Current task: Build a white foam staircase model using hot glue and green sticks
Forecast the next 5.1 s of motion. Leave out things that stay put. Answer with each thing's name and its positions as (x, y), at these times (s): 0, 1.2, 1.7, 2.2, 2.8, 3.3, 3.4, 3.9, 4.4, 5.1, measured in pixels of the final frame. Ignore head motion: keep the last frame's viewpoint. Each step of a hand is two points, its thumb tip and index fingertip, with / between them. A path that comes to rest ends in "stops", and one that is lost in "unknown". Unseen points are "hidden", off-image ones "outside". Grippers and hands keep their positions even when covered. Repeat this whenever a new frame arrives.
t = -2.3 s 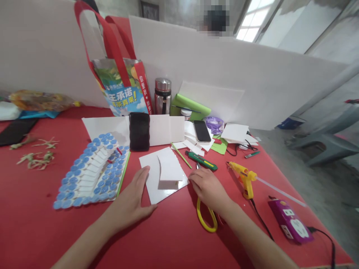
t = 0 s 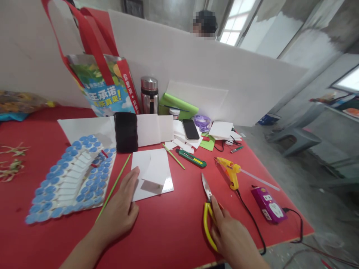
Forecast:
scissors with yellow and red handles: (210, 207) (197, 163) (193, 175) stops
short green stick: (174, 157) (174, 157) (174, 157) (174, 157) (166, 156) (158, 201) (148, 214) (139, 195) (147, 199) (151, 195)
left hand: (132, 200)/(140, 171) (134, 199)/(141, 170) (134, 198)/(141, 170) (134, 199)/(141, 171) (135, 200)/(142, 170) (132, 190)/(138, 177) (133, 183)/(140, 178) (148, 180)/(146, 180) (138, 175)/(138, 176) (146, 183)/(144, 179)
right hand: (215, 222)/(210, 197) (211, 166)/(205, 157) (209, 164)/(202, 157) (203, 161)/(202, 164) (167, 155)/(171, 154) (172, 162)/(175, 163) (160, 175)/(164, 174) (145, 177)/(146, 172) (143, 172)/(154, 179) (145, 171)/(155, 177)

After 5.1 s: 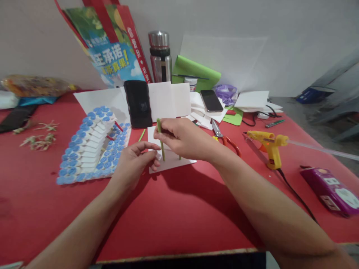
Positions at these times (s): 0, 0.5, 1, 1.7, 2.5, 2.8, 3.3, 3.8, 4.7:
short green stick: (161, 140) (160, 138) (155, 145) (158, 142) (160, 143) stops
left hand: (160, 152)/(159, 149) (161, 153)/(156, 153) (134, 136)/(135, 145) (164, 158)/(163, 160) (165, 155)/(164, 153) (163, 156)/(163, 151) (166, 154)/(166, 154) (167, 152)/(166, 152) (167, 159)/(166, 162)
right hand: (157, 135)/(169, 140) (154, 123)/(165, 130) (149, 123)/(165, 133) (153, 133)/(164, 142) (154, 134)/(166, 140) (154, 134)/(168, 139) (154, 133)/(168, 138) (156, 132)/(167, 137) (154, 129)/(172, 138)

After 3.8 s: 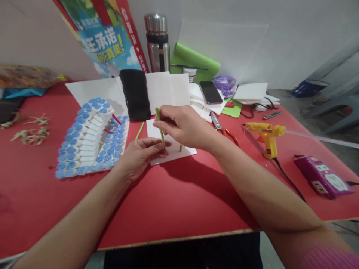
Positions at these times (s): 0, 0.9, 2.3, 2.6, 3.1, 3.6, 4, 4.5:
scissors with yellow and red handles: (222, 130) (222, 130) (283, 154) (277, 193) (262, 181) (260, 179) (256, 177) (257, 171)
short green stick: (161, 132) (164, 132) (222, 135) (229, 137) (231, 135) (230, 136) stops
left hand: (167, 144)/(166, 144) (168, 149)/(167, 153) (219, 155)/(210, 165) (222, 154)/(214, 165) (226, 154)/(217, 163) (225, 153)/(216, 162) (223, 154)/(219, 161) (222, 153)/(218, 158)
right hand: (156, 123)/(168, 128) (155, 118)/(174, 127) (268, 174)/(255, 151) (267, 222)/(250, 177) (247, 201)/(237, 177) (245, 199)/(236, 178) (240, 195)/(237, 178) (236, 186)/(241, 184)

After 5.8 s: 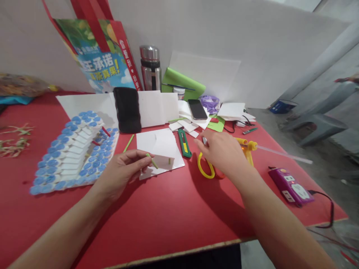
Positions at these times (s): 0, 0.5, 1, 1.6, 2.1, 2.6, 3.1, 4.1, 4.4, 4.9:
scissors with yellow and red handles: (206, 158) (206, 158) (206, 158) (206, 158) (206, 158) (206, 158) (208, 156) (184, 163) (188, 162) (189, 165)
short green stick: (153, 161) (152, 159) (155, 158) (152, 162) (168, 165) (173, 151) (171, 158) (166, 153) (168, 154) (169, 154)
left hand: (153, 159)/(151, 160) (156, 162)/(156, 161) (158, 161)/(158, 162) (156, 161)/(152, 160) (169, 163)/(170, 163) (179, 150)/(173, 152) (177, 163)/(171, 160) (164, 154)/(169, 159) (165, 155)/(169, 162) (167, 154)/(172, 163)
right hand: (197, 140)/(202, 144) (179, 147)/(173, 143) (182, 149)/(173, 146) (203, 139)/(210, 151) (176, 187)/(185, 189) (201, 157)/(208, 158) (210, 161)/(215, 158) (175, 201)/(181, 155) (175, 199)/(181, 155) (176, 200)/(181, 158)

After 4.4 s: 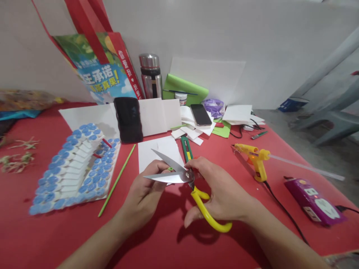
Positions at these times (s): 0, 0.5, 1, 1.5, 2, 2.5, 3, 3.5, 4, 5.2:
scissors with yellow and red handles: (193, 187) (194, 189) (194, 188) (194, 190) (192, 192) (243, 201) (230, 170) (221, 165) stops
short green stick: (171, 170) (172, 171) (171, 171) (171, 171) (183, 176) (196, 181) (209, 187) (174, 172) (168, 176) (156, 172)
left hand: (167, 173)/(172, 179) (169, 172)/(175, 181) (170, 173)/(175, 182) (169, 172)/(175, 181) (171, 169)/(176, 175) (222, 173)/(218, 184) (215, 191)/(211, 192) (175, 176)/(178, 174) (170, 179)/(176, 179) (160, 175)/(160, 178)
right hand: (180, 225)/(185, 170) (180, 227)/(185, 174) (181, 230)/(182, 172) (180, 231)/(183, 177) (174, 230)/(182, 175) (226, 212)/(228, 205) (228, 170)/(234, 175) (174, 172)/(177, 163) (168, 179)/(168, 182) (179, 172)/(171, 163)

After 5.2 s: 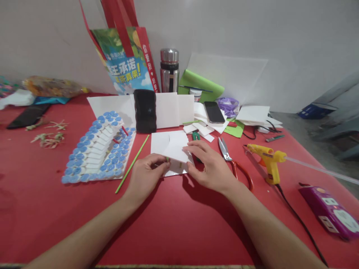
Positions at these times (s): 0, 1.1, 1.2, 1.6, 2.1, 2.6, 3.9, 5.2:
scissors with yellow and red handles: (232, 162) (232, 162) (232, 162) (232, 162) (232, 162) (232, 162) (251, 170) (213, 189)
short green stick: (168, 160) (164, 160) (165, 160) (165, 159) (165, 162) (190, 153) (187, 160) hidden
left hand: (171, 163)/(171, 165) (168, 162)/(168, 162) (169, 162)/(169, 163) (167, 161)/(168, 162) (169, 164)/(169, 161) (192, 158)/(189, 156) (188, 160)/(191, 171) (191, 166)/(191, 176)
right hand: (190, 162)/(183, 152) (182, 162)/(180, 152) (182, 162)/(180, 152) (181, 162)/(182, 149) (191, 153)/(188, 150) (193, 152)/(195, 150) (243, 177)/(239, 162) (197, 219)/(203, 170)

